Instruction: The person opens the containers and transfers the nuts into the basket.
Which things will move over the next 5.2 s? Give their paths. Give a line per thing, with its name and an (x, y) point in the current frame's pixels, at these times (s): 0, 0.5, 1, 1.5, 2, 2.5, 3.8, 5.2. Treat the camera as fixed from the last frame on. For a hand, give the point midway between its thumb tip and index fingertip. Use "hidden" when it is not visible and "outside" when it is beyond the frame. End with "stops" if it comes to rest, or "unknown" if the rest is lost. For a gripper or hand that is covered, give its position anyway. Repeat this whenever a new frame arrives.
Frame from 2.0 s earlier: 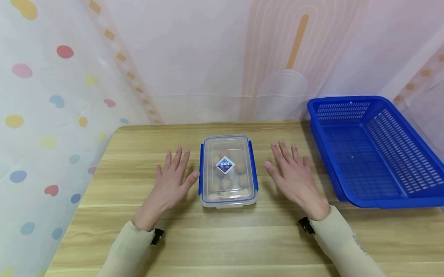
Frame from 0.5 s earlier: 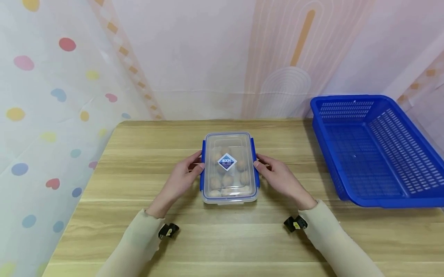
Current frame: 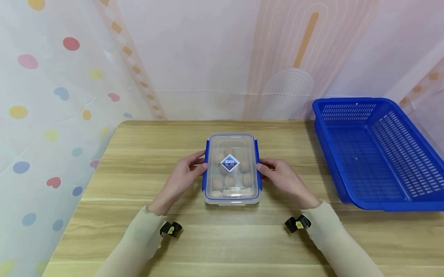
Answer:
left hand: (196, 157) (198, 157) (198, 158) (200, 157) (202, 161) (198, 162) (200, 159) (205, 163)
right hand: (246, 163) (248, 164) (251, 166) (259, 157) (242, 162) (242, 163) (248, 156) (246, 164)

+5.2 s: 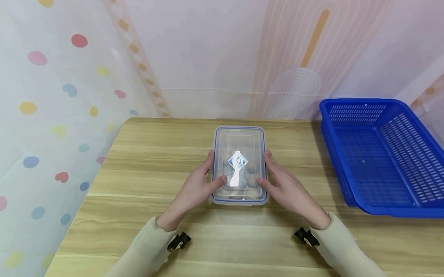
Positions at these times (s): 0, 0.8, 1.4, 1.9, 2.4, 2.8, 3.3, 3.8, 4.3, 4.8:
clear lid with blue trim: (239, 164) (221, 164) (187, 163) (170, 166) (159, 170) (165, 171) (175, 171) (177, 174) stops
left hand: (209, 162) (188, 163) (156, 162) (140, 166) (130, 170) (137, 170) (147, 169) (149, 172) (148, 168) (173, 157)
right hand: (250, 164) (235, 174) (201, 173) (180, 173) (170, 171) (177, 172) (186, 170) (188, 174) (184, 180) (203, 186)

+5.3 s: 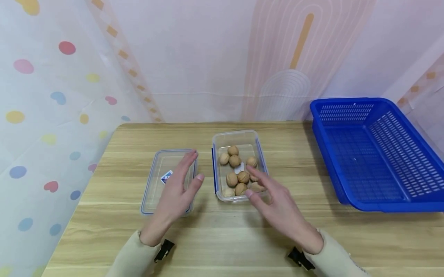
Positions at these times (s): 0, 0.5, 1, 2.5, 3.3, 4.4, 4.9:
walnut: (243, 177) (243, 177) (243, 177) (243, 177) (243, 178) (257, 173) (314, 156)
left hand: (190, 162) (210, 169) stops
right hand: (237, 177) (251, 171) (255, 176) (236, 170) (233, 179) (248, 174) (296, 171)

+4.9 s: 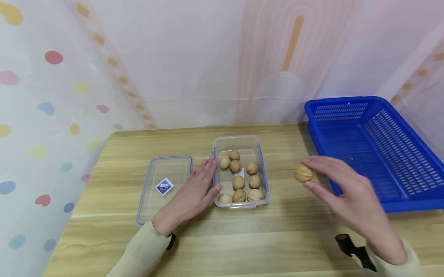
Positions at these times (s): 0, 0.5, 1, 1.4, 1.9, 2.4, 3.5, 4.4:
walnut: (303, 172) (363, 165) (359, 172) (355, 175) (334, 167) (334, 167) (334, 167) hidden
right hand: (292, 174) (351, 162) (345, 170) (343, 174) (344, 170) (348, 159) (261, 187) (232, 175)

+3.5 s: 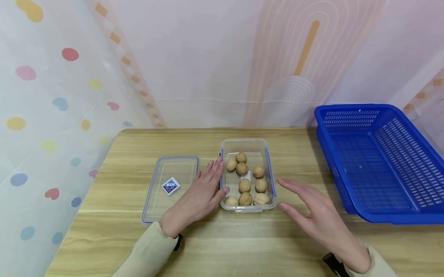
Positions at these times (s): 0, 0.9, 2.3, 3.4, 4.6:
walnut: (244, 185) (244, 185) (244, 186) (255, 186) (340, 170)
right hand: (269, 191) (239, 178) (234, 186) (245, 185) (330, 172)

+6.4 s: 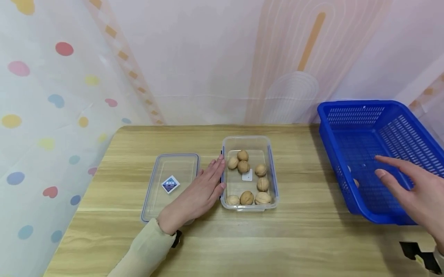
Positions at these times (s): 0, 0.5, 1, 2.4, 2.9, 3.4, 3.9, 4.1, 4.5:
right hand: (366, 161) (355, 168) (315, 172) (240, 159) (231, 163) (230, 169) (230, 172) stops

